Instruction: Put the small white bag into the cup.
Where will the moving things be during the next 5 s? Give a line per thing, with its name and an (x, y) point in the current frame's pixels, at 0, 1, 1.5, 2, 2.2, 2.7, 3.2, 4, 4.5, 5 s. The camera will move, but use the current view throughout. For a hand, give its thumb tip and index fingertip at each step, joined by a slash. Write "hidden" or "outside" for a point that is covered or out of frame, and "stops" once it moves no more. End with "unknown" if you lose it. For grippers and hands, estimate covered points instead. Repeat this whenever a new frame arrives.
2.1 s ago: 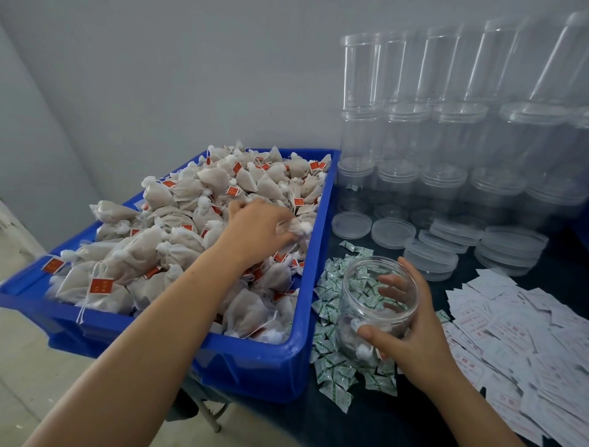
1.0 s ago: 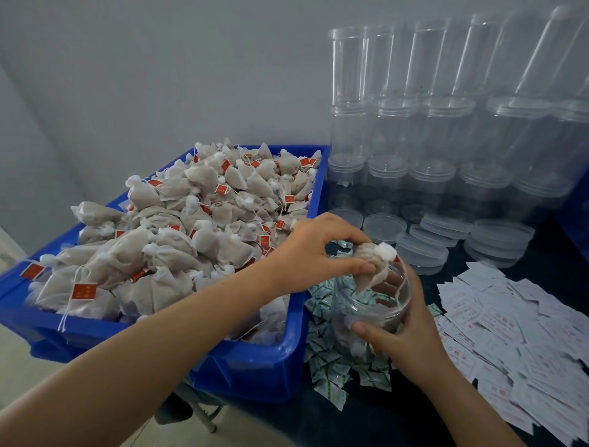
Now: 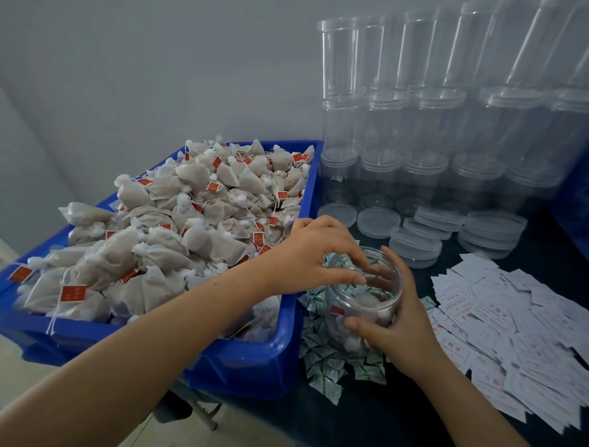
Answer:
small white bag with red tag: hidden hidden hidden hidden (250, 236) (270, 229) (346, 215) (373, 269) (358, 279) (350, 287)
left hand: (365, 276)/(373, 263) (274, 240)/(272, 211) (233, 251)/(242, 238) (238, 239)/(235, 236) (257, 229)/(246, 227) (287, 213)/(264, 207) (367, 198)/(337, 194) (384, 252)/(361, 246) (366, 252)/(359, 248) (338, 214)/(332, 214)

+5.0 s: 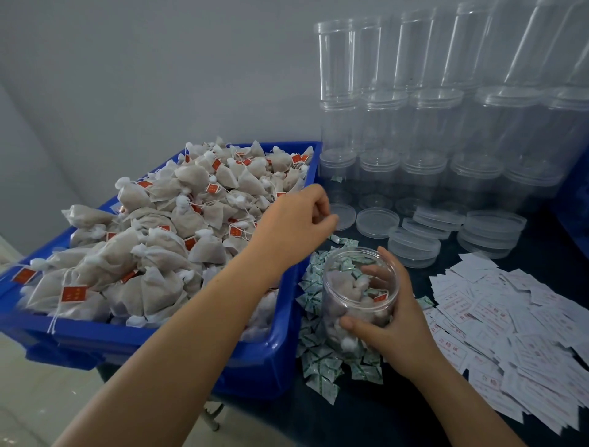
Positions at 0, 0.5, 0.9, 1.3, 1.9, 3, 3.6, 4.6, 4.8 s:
small white bag with red tag: hidden hidden hidden hidden hidden (373, 251) (366, 281) (359, 299) (361, 300)
left hand: (334, 214)/(328, 215) (278, 242)/(274, 226) (282, 267)/(287, 253) (285, 256)/(290, 238) (268, 236)/(267, 237) (377, 249)/(376, 225) (372, 282)/(372, 261) (373, 243)/(377, 242) (352, 217)/(357, 216)

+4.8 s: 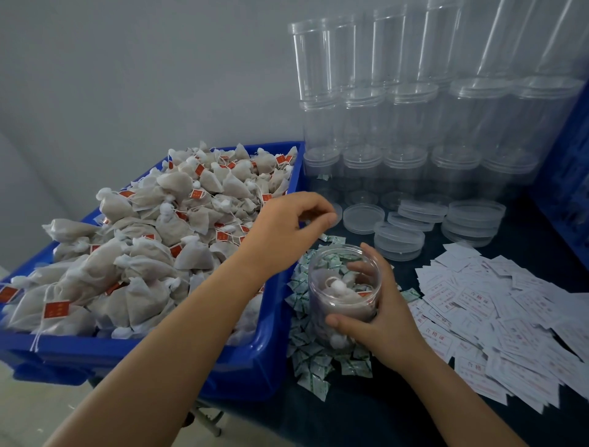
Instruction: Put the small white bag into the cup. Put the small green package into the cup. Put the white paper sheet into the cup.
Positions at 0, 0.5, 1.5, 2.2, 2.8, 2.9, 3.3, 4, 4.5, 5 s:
clear plastic cup: (343, 298) (360, 290) (368, 281) (366, 285) (368, 287) (367, 288) (373, 283) (576, 325) (568, 327) (571, 327)
small white bag with red tag: (344, 297) (357, 288) (367, 281) (365, 285) (367, 290) (367, 294) (369, 283) (568, 320) (560, 318) (562, 318)
small green packet: hidden hidden hidden (373, 258) (366, 270) (359, 279) (383, 295) (575, 328) (564, 331) (562, 327)
white paper sheet with red print: hidden hidden hidden hidden hidden hidden hidden hidden (467, 276) (575, 240)
left hand: (332, 215)/(337, 214) (318, 227)/(323, 223) (333, 229)/(333, 230) (383, 252)/(380, 247) (376, 264)/(366, 266) (373, 273)/(362, 273) (379, 206)/(375, 216) (475, 294)/(458, 280) (466, 278)/(458, 283) (568, 215)/(571, 234)
right hand: (326, 326)/(359, 241) (335, 314)/(378, 236) (339, 309)/(387, 231) (341, 307)/(384, 232) (340, 305)/(386, 232) (341, 306)/(385, 233) (348, 305)/(394, 226) (534, 333)/outside (536, 343)/outside (543, 344)/outside

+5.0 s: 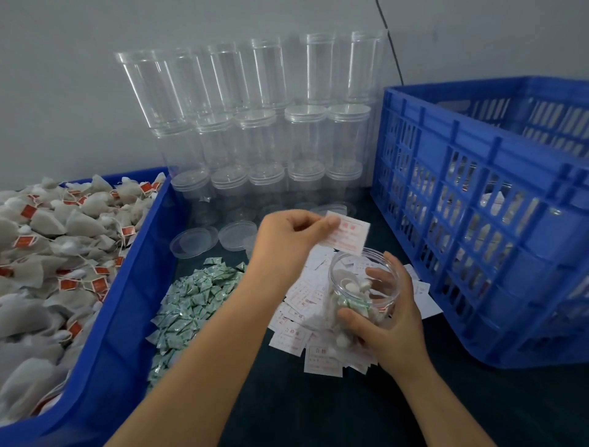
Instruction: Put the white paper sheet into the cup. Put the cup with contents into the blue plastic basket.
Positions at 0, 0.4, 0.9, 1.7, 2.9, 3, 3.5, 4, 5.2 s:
clear plastic cup: (360, 300) (365, 299) (363, 300) (366, 291) (522, 31) (532, 66) (515, 163) (511, 181) hidden
small green packet: (355, 302) (360, 301) (358, 303) (352, 300) (517, 15) (520, 57) hidden hidden hidden
white paper sheet with red print: (345, 233) (374, 274) (375, 282) (377, 287) hidden hidden hidden hidden hidden
clear round plastic lid: (136, 56) (136, 56) (136, 56) (136, 56) hidden hidden hidden hidden (125, 50)
left hand: (339, 215)/(341, 229) (372, 250)/(369, 265) (375, 250)/(366, 254) (386, 336)/(358, 260) (399, 217)/(383, 175) (400, 208)/(386, 169) (379, 205)/(374, 176) (371, 210)/(367, 182) (168, 201)/(164, 206)
right hand: (342, 320)/(382, 253) (338, 315)/(375, 251) (341, 315)/(383, 251) (353, 316)/(366, 234) (512, 3)/outside (514, 52)/(535, 32) (494, 155)/(524, 144) (485, 168)/(511, 163) (103, 57)/(140, 28)

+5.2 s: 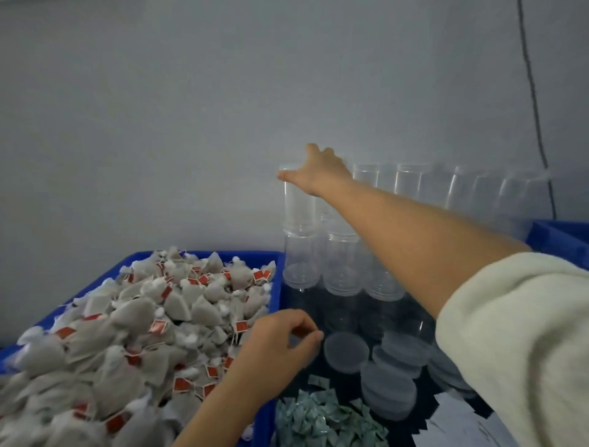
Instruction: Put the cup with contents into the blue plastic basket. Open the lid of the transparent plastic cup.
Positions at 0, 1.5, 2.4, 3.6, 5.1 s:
clear plastic cup: (301, 200) (403, 410) (396, 440) (406, 430) (402, 428)
clear round plastic lid: (297, 170) (468, 440) outside outside outside
left hand: (324, 332)/(322, 340) outside/(412, 375) outside/(418, 399) outside/(433, 398) outside/(423, 376)
right hand: (277, 172)/(307, 149) (440, 384)/(426, 393) outside/(409, 437) outside/(429, 358) outside/(416, 384)

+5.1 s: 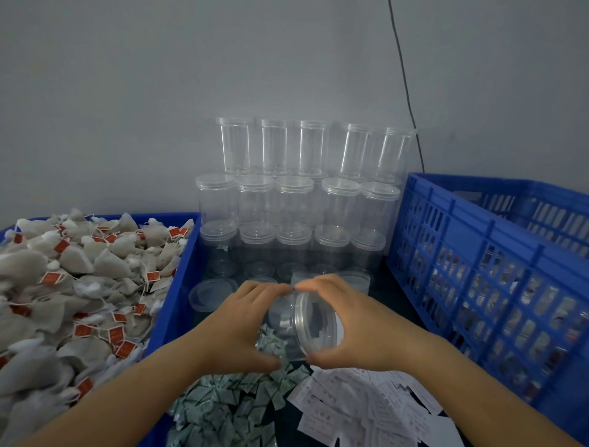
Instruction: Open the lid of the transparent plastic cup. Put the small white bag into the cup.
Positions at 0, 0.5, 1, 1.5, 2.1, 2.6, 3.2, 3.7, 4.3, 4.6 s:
clear plastic cup: (285, 326) (284, 305) (281, 302) (282, 297) (225, 331) hidden hidden (202, 402) (204, 402) (202, 394)
clear round plastic lid: (317, 325) (395, 275) (392, 303) (372, 312) stops
small white bag with red tag: hidden hidden hidden hidden hidden hidden hidden (177, 342) (200, 427) (200, 429)
left hand: (287, 360)/(299, 282) (285, 351)/(285, 277) (284, 342)/(278, 271) (294, 329)/(275, 269) (179, 332)/(181, 268) unknown
right hand: (301, 358)/(289, 285) (369, 279)/(401, 256) (371, 308)/(407, 288) (339, 274)/(350, 256) (204, 378)/(237, 286) unknown

